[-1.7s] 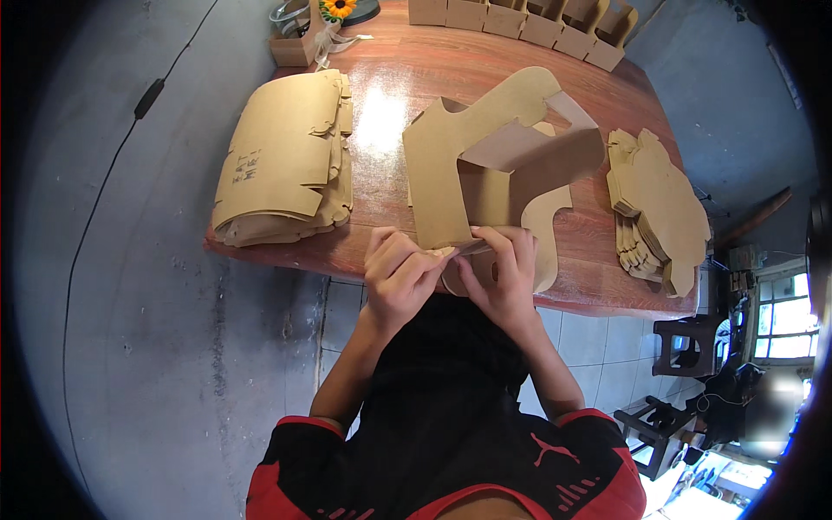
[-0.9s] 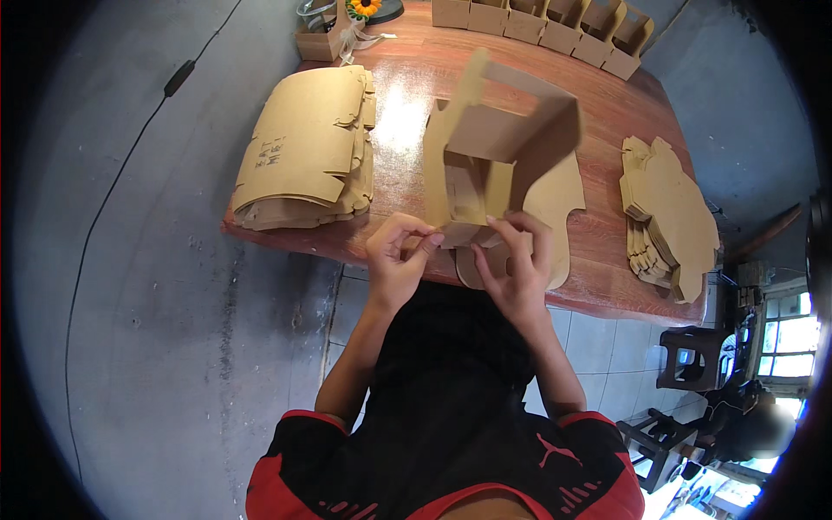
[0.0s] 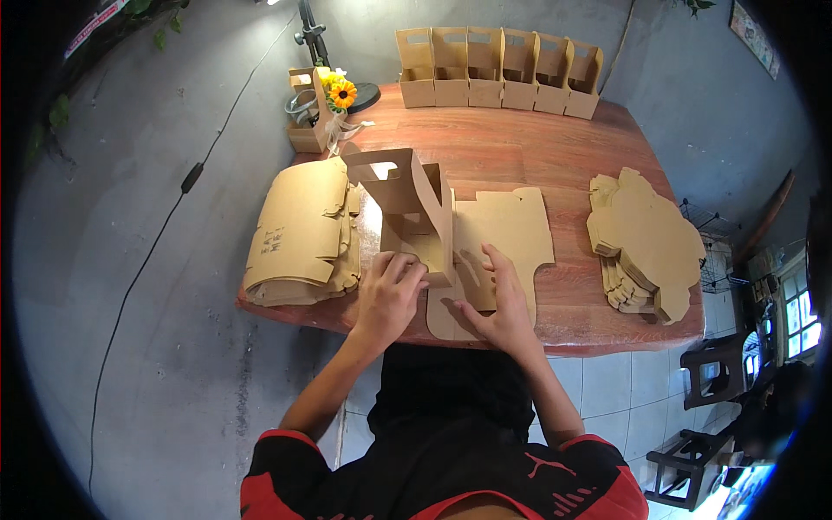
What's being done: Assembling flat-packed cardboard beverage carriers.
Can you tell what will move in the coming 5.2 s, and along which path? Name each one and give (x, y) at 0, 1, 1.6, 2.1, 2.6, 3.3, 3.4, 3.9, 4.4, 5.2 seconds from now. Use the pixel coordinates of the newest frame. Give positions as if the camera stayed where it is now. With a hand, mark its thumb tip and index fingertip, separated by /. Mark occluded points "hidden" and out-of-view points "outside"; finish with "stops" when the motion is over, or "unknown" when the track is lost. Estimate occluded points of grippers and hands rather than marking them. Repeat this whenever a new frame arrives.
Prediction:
brown cardboard beverage carrier: (411, 218) (548, 181) (549, 182) (547, 177) (529, 173) (577, 152) stops
brown cardboard beverage carrier: (451, 70) (450, 64) (434, 69) (408, 46) (417, 79) (425, 247) (429, 246) (433, 236) (471, 213) (474, 211)
brown cardboard beverage carrier: (416, 70) (416, 70) (409, 52) (392, 73) (392, 73) (392, 73) (392, 73) (392, 73) (392, 73) (401, 88)
left hand: (423, 282)/(422, 268) (450, 91)/(453, 73) (423, 88)/(419, 78) (402, 66)/(395, 55) (360, 117)/(363, 93) (352, 235)/(375, 230) (342, 237)/(362, 238) (316, 226)/(336, 232) (378, 123)/(375, 110) (381, 112)/(379, 100)
right hand: (459, 302)/(484, 242) (538, 243)/(550, 233) (537, 245)/(549, 234) (536, 239)/(546, 223) (528, 236)/(546, 209) (461, 323)/(505, 210) (471, 313)/(514, 214) (478, 302)/(524, 202) (489, 303)/(539, 242) (486, 301)/(481, 279)

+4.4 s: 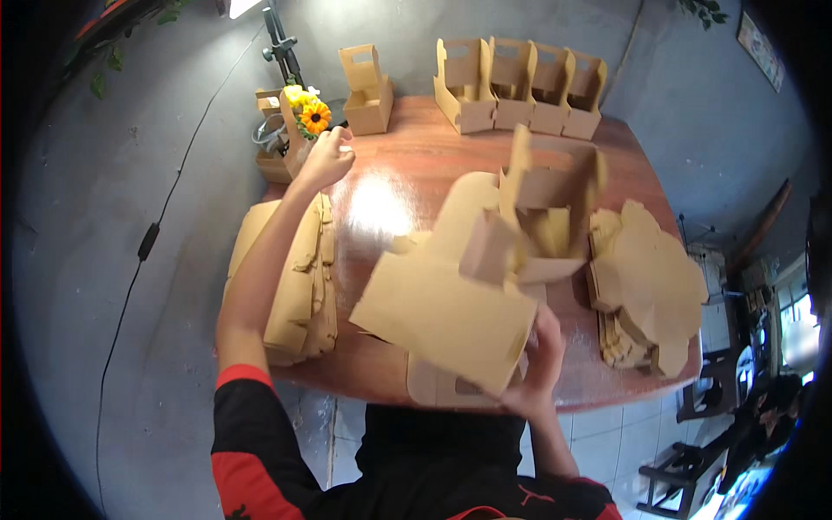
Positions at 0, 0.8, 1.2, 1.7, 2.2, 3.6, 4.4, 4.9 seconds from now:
brown cardboard beverage carrier: (549, 211) (549, 211) (549, 211) (549, 211) (549, 211) (549, 211) (600, 202) (584, 176)
brown cardboard beverage carrier: (449, 299) (451, 287) (506, 272) (511, 272) (523, 273) (519, 273) (497, 279) (468, 288)
brown cardboard beverage carrier: (367, 91) (375, 108) (377, 104) (377, 104) (391, 108) (428, 81) stops
left hand: (347, 154)/(344, 137) (353, 135)/(350, 122) (449, 139)/(455, 118) (455, 113)/(449, 104) (442, 109)/(442, 80) (424, 109)/(426, 100) (614, 223)/(630, 204) (533, 188)/(527, 178)
right hand: (470, 375)/(528, 317) (468, 365)/(462, 348) (489, 353)/(480, 329) (499, 355)/(489, 336) (505, 352)/(497, 330) (503, 355)/(494, 335) (496, 352)/(497, 344) (487, 355)/(492, 349)

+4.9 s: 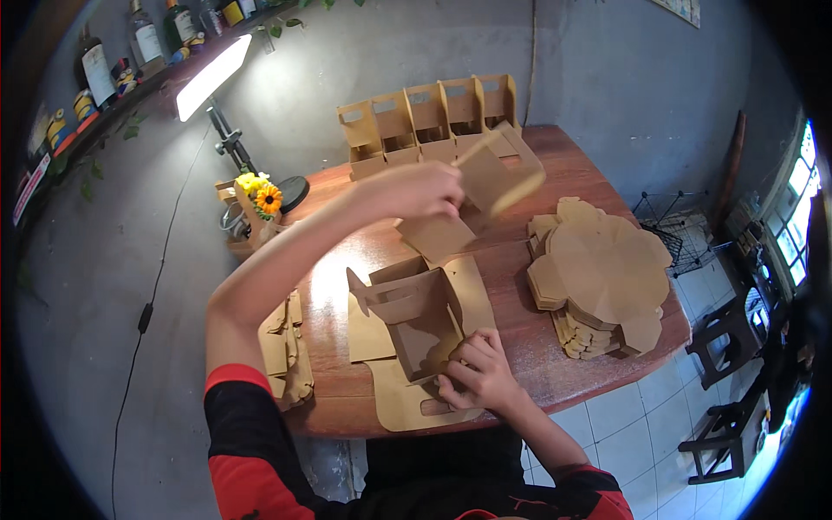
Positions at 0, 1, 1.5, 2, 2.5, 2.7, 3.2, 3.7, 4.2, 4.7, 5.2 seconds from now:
brown cardboard beverage carrier: (474, 192) (326, 156) (334, 156) (336, 155) (338, 157) (336, 154) (329, 157) stops
brown cardboard beverage carrier: (413, 318) (438, 311) (444, 314) (445, 315) (447, 315) (442, 313) (422, 296) (419, 295) (426, 294) (434, 298) (422, 292)
left hand: (453, 217)/(447, 210) (327, 168)/(323, 166) (335, 171)/(333, 169) (337, 172)/(333, 169) (342, 179)/(336, 175) (343, 179)/(335, 165) (304, 158)/(298, 140) (327, 215)/(320, 214) (328, 192)/(315, 177) (329, 186)/(321, 175) (308, 186)/(306, 181)
right hand: (446, 375)/(447, 369) (459, 388)/(457, 381) (457, 391)/(460, 385) (457, 393)/(459, 386) (457, 394)/(461, 388) (456, 389)/(457, 382) (449, 359)/(458, 337) (447, 345)/(461, 314) (451, 365)/(465, 337) (458, 373)/(469, 340) (450, 359)/(462, 324)

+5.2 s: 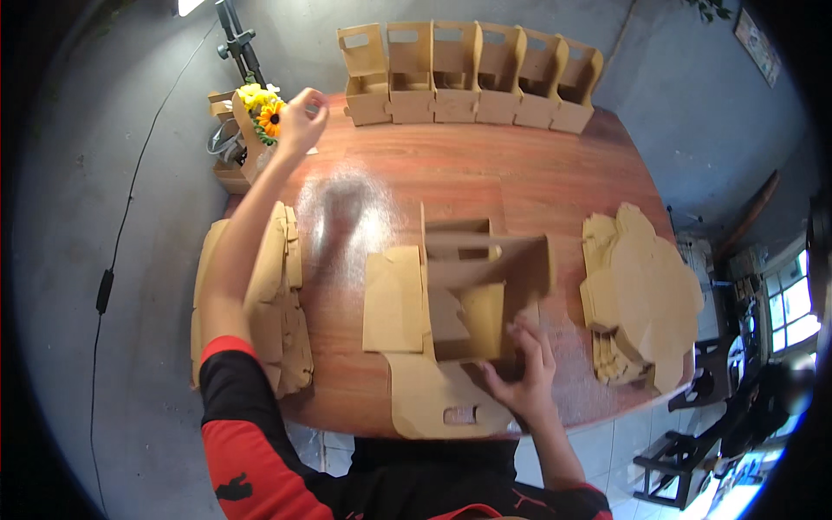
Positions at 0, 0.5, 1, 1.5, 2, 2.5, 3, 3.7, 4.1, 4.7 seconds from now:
brown cardboard beverage carrier: (481, 292) (459, 282) (315, 135) (303, 54) (318, 71) (327, 79) (337, 77) (326, 79) stops
left hand: (325, 105)/(323, 99) (429, 358)/(423, 349) (339, 211)/(332, 200) (298, 97)/(307, 80) (323, 101)/(325, 86) (333, 111)/(327, 98) (343, 109)/(340, 88) (392, 141)/(404, 108) (383, 141)/(381, 112) (391, 120)/(386, 117)
right hand: (481, 361)/(507, 327) (479, 350)/(501, 312) (486, 351)/(508, 312) (487, 361)/(505, 326) (486, 363)/(501, 330) (484, 365)/(499, 333) (485, 365)/(500, 333) (487, 357)/(498, 325) (494, 359)/(512, 330) (512, 375)/(529, 347)

